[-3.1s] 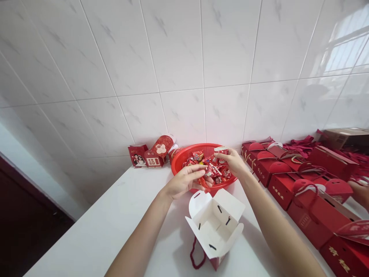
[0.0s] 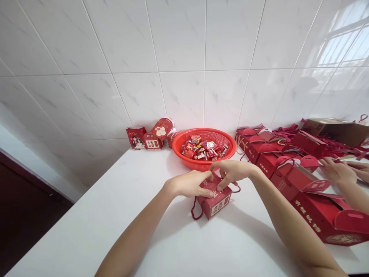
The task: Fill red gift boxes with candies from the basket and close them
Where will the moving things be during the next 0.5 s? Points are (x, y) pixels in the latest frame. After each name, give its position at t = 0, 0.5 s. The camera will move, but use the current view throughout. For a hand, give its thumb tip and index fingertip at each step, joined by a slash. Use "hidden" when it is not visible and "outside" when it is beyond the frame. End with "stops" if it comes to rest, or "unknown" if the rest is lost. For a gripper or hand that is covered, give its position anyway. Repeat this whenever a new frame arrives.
right hand: (216, 194)/(211, 177) (212, 168)/(211, 165)

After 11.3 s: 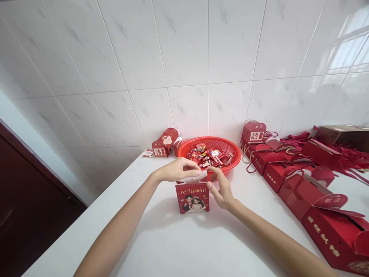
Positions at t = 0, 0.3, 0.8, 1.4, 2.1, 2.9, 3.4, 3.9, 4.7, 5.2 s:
left hand: (200, 172)/(199, 176) (202, 155)/(200, 161) (203, 173)/(203, 168) (199, 172)/(204, 159) (201, 173)/(208, 163) (200, 170)/(206, 169) (203, 162)/(211, 157) (203, 165)/(209, 162) (203, 177)/(208, 176) (200, 175)/(205, 176)
right hand: (208, 181)/(207, 168) (212, 154)/(211, 154) (211, 170)/(210, 166) (211, 170)/(208, 161) (212, 168)/(211, 163) (215, 163)/(216, 160) (210, 162)/(209, 159) (213, 157)/(211, 159) (216, 172)/(215, 166) (212, 169)/(212, 172)

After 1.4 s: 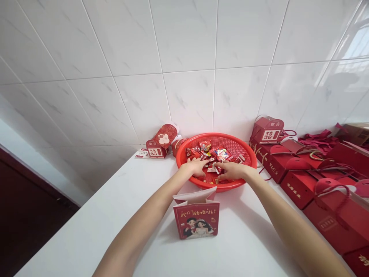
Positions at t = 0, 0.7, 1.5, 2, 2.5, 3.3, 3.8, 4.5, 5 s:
left hand: (203, 180)/(209, 162) (205, 181)/(212, 168) (204, 178)/(211, 176) (208, 168)/(217, 162) (208, 171)/(214, 167) (208, 187)/(214, 185) (204, 185)/(210, 185) (202, 167)/(203, 155) (201, 154)/(207, 152)
right hand: (218, 178)/(214, 165) (219, 175)/(217, 168) (222, 169)/(223, 164) (217, 167)/(215, 164) (220, 162)/(218, 164) (224, 181)/(222, 172) (220, 178)/(219, 180) (220, 163)/(218, 159) (214, 172)/(207, 170)

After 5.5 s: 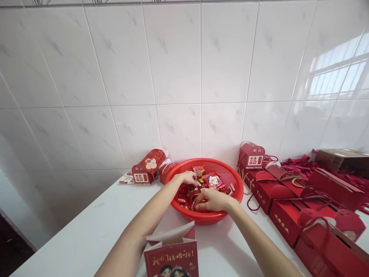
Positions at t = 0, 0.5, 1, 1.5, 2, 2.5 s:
left hand: (202, 185)/(201, 183) (198, 187)/(200, 189) (205, 194)/(210, 186) (201, 195)/(209, 186) (201, 198)/(205, 191) unknown
right hand: (198, 208)/(195, 212) (207, 198)/(208, 200) (202, 210)/(205, 215) (208, 200)/(209, 201) (207, 197)/(209, 199) (208, 193)/(207, 190)

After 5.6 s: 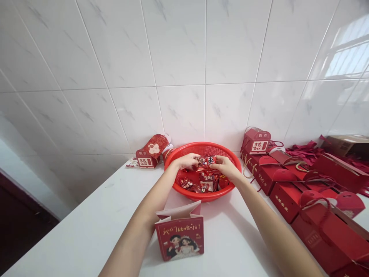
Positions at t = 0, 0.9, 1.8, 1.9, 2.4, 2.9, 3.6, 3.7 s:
red and white candy packets: (211, 162) (212, 162) (216, 157) (216, 156) (217, 156) (218, 156) (210, 162) (210, 165)
small red wrapped candies: hidden hidden hidden hidden (200, 171) (200, 159) (177, 169) (176, 173)
left hand: (202, 156)/(202, 156) (204, 163)/(207, 154) (203, 185)/(207, 178) (204, 188)/(207, 180) (195, 185)/(201, 180) (203, 162)/(205, 159) (175, 168)/(171, 166) (175, 172)/(169, 173)
right hand: (209, 166)/(208, 163) (209, 163)/(210, 159) (212, 155)/(214, 155) (211, 155)/(214, 155) (212, 155)/(213, 155) (213, 154)/(214, 154) (209, 160)/(202, 154) (210, 162)/(201, 155)

